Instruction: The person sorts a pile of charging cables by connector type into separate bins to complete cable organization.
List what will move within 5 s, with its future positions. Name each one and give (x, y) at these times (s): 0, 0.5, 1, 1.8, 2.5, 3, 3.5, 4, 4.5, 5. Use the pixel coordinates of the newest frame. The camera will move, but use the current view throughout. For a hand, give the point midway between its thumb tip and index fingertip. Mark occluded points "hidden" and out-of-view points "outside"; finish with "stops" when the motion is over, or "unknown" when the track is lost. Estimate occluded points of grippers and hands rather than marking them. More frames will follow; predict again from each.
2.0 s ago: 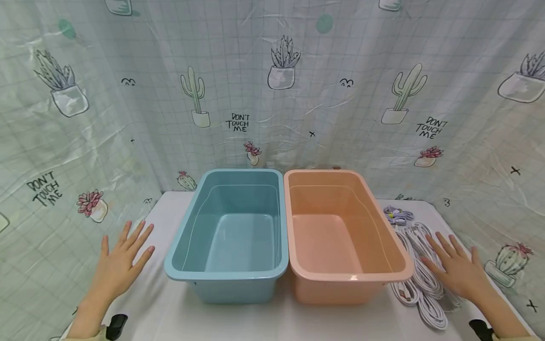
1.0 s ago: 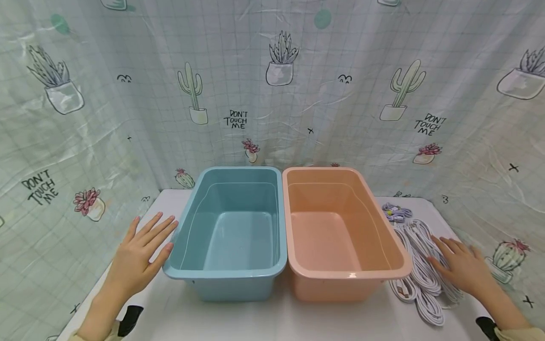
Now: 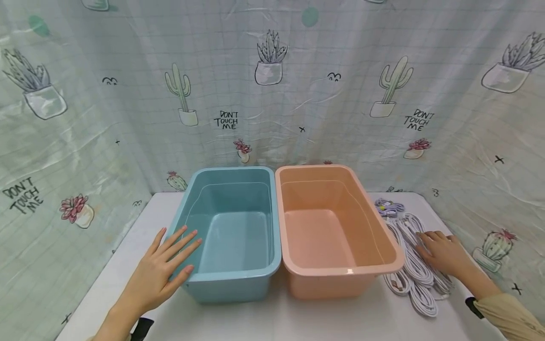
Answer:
white coiled charging cable: (410, 247) (410, 247) (410, 247) (413, 245) (418, 236) (425, 228) (425, 211) (423, 186) (401, 170) (361, 169)
right hand: (416, 244) (403, 247) (404, 252) (410, 249) (418, 242) (425, 231) (427, 212) (423, 187) (403, 171) (365, 170)

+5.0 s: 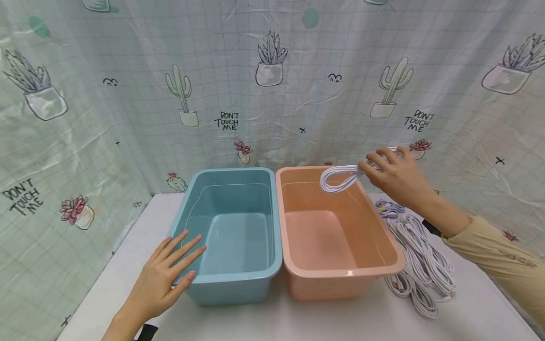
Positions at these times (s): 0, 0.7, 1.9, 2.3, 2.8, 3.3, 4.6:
white coiled charging cable: (361, 170) (322, 173) (258, 200) (246, 211) (240, 217) (229, 242) (229, 242)
right hand: (365, 171) (328, 172) (257, 194) (243, 204) (235, 211) (242, 204) (327, 187)

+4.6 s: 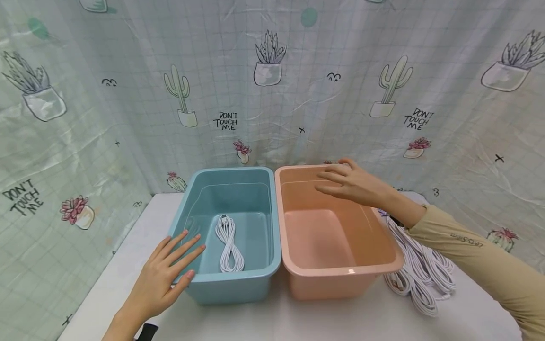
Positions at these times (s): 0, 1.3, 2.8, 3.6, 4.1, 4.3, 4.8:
right hand: (325, 187) (375, 198) (419, 233) (416, 239) (413, 245) (416, 246) (418, 242)

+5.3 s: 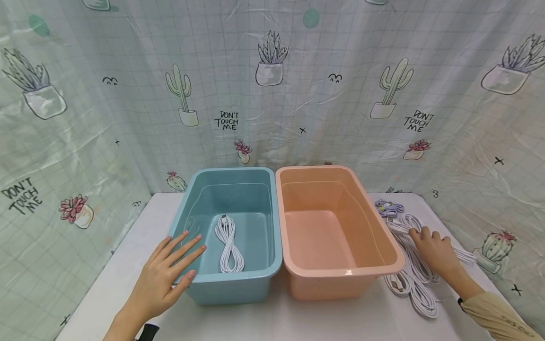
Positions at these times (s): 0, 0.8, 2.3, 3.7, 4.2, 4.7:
white coiled charging cable: (428, 242) (430, 223) (397, 187) (327, 172) (296, 175) (270, 183)
right hand: (419, 237) (419, 221) (376, 187) (307, 183) (286, 187) (266, 197)

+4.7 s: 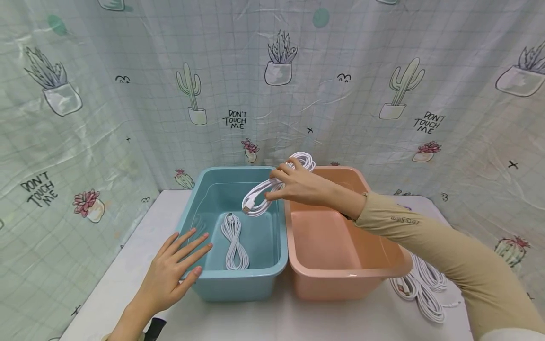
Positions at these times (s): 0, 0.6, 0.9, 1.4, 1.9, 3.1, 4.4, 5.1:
white coiled charging cable: (278, 183) (252, 197) (244, 201) (249, 239) stops
right hand: (273, 196) (253, 211) (244, 215) (244, 215) (256, 207) (334, 188) (401, 215) (415, 229)

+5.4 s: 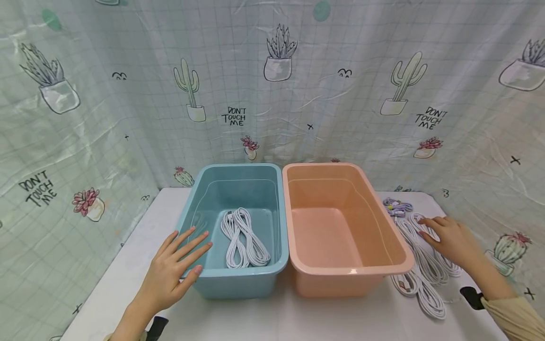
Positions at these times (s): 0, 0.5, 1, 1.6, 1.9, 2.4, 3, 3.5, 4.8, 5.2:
white coiled charging cable: (423, 251) (423, 251) (423, 251) (420, 250) (420, 250) (421, 249) (427, 241) (431, 234) (443, 204) (439, 195)
right hand: (419, 230) (419, 239) (413, 243) (409, 242) (409, 241) (409, 241) (414, 234) (419, 229) (424, 194) (421, 190)

